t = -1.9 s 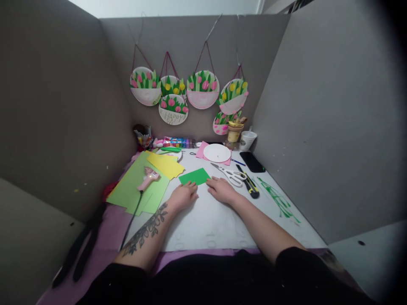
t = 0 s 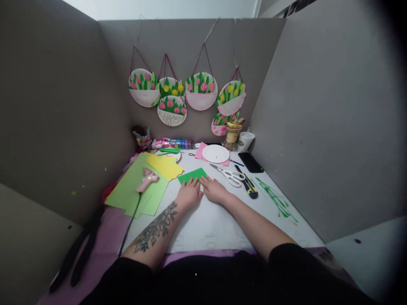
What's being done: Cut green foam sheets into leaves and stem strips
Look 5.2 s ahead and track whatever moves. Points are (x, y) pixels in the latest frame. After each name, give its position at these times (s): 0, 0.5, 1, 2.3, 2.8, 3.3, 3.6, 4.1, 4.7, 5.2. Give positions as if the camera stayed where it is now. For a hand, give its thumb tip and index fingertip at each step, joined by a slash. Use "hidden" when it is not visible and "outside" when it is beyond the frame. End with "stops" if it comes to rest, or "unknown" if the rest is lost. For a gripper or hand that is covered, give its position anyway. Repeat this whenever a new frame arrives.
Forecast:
left hand: (201, 192)/(201, 183) (193, 190)/(190, 193) (190, 192)/(185, 194) (197, 193)/(194, 187) (200, 189)/(199, 186) (187, 192)/(182, 194) (184, 191)/(183, 193) (185, 192)/(183, 193) (189, 194)/(185, 192) (200, 192)/(198, 184)
right hand: (205, 188)/(198, 179) (196, 195)/(189, 185) (197, 193)/(193, 183) unknown

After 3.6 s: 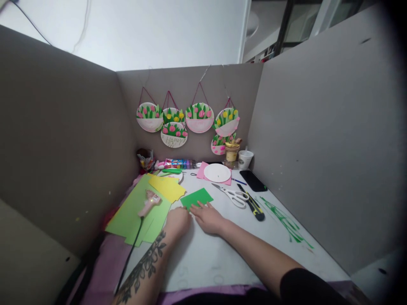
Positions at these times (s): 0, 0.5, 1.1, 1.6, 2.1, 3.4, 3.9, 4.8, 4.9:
left hand: (188, 214)/(186, 216) (189, 215)/(187, 217) (193, 217)/(189, 215) (204, 214)/(202, 206) (201, 216)/(196, 211) (189, 216)/(189, 217) stops
right hand: (196, 218)/(189, 209) (198, 215)/(195, 205) (213, 208)/(208, 198) (213, 208)/(208, 198) (213, 208)/(208, 199) (195, 218)/(188, 209) (210, 210)/(205, 200) (215, 207)/(208, 199) (215, 207)/(209, 198)

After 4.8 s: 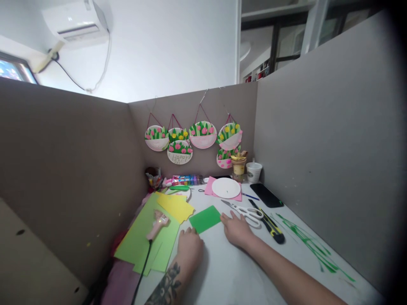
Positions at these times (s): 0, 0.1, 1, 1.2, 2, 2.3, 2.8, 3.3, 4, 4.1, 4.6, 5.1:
black and yellow utility knife: (270, 224) (270, 224) (270, 224) (270, 224) (270, 224) (270, 224) (270, 224) (269, 219) (240, 221) stops
left hand: (200, 240)/(199, 242) (202, 240)/(200, 241) (202, 237)/(202, 240) (198, 239)/(198, 243) (201, 237)/(199, 242) (208, 228)/(208, 228) (201, 228)/(204, 231) (199, 226)/(201, 229) (201, 225)/(206, 225) (202, 225)/(207, 224) (209, 228)/(215, 225) (210, 227)/(215, 223)
right hand: (227, 228)/(220, 218) (228, 227)/(220, 217) (229, 228)/(220, 217) (226, 230)/(218, 219) (230, 228)/(222, 219) (230, 226)/(225, 217) (259, 212)/(256, 208) (265, 217)/(269, 210) (247, 224)/(234, 216) (247, 223)/(234, 216) (245, 222)/(233, 215) (244, 222)/(231, 216)

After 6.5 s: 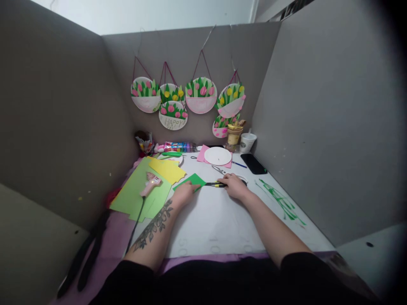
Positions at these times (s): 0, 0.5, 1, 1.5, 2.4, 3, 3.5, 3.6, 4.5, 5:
black and yellow utility knife: (224, 184) (223, 184) (221, 186) (220, 187) (220, 183) (218, 183) (218, 184) (218, 184) (214, 189) (214, 191)
left hand: (196, 190)/(200, 187) (196, 191)/(200, 188) (195, 191)/(200, 188) (196, 190)/(200, 188) (192, 191)/(196, 186) (191, 194)/(198, 189) (192, 194)/(197, 189) (192, 194)/(197, 189) (192, 194)/(197, 188) (189, 198)/(195, 193)
right hand: (227, 186)/(217, 181) (226, 185)/(215, 181) (225, 187)/(214, 182) (224, 188)/(212, 184) (223, 184)/(213, 180) (220, 183)/(211, 180) (221, 184)/(211, 182) (221, 185)/(211, 181) (219, 190)/(208, 186) (218, 190)/(208, 187)

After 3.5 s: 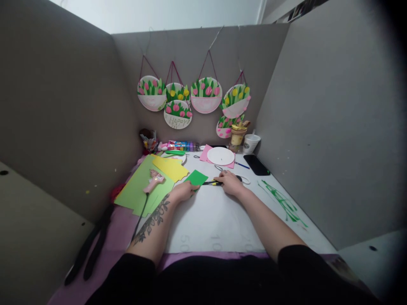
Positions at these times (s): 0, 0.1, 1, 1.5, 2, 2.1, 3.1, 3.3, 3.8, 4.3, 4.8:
black and yellow utility knife: (220, 183) (220, 183) (216, 188) (216, 190) (215, 190) (215, 190) (209, 196) (205, 203) (201, 207) (206, 201) (221, 182)
left hand: (194, 192)/(200, 188) (194, 192)/(200, 188) (194, 192)/(200, 187) (192, 196)/(197, 191) (191, 195)/(198, 190) (191, 195)/(198, 190) (190, 192)/(198, 190) (189, 193)/(198, 190) (193, 188)/(192, 189) (194, 186)/(195, 189) (200, 183)/(201, 187)
right hand: (224, 184)/(214, 181) (223, 184)/(213, 181) (221, 189)/(211, 185) (221, 189)/(210, 186) (220, 192)/(209, 188) (220, 192)/(209, 188) (215, 198)/(203, 194) (211, 203)/(199, 200) (208, 200)/(200, 192) (216, 205)/(209, 198) (217, 180)/(216, 181)

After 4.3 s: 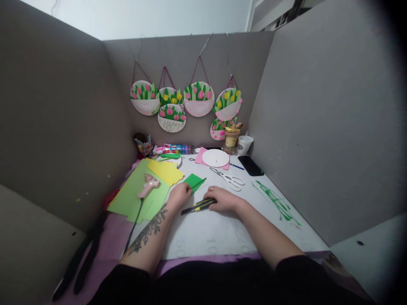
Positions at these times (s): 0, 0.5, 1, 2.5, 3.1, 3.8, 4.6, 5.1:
black and yellow utility knife: (202, 204) (215, 184) (219, 188) stops
white-handled scissors: (228, 178) (228, 178) (228, 178) (199, 186) stops
thin green strip: (198, 186) (202, 185) (195, 180) (168, 173) stops
left hand: (190, 190)/(190, 192) (195, 186)/(196, 190) (202, 184)/(200, 190) (180, 173)/(175, 174) (182, 174)/(177, 176) stops
right hand: (211, 208)/(204, 201) (211, 182)/(211, 183) (204, 184)/(205, 182) (201, 200)/(199, 196) stops

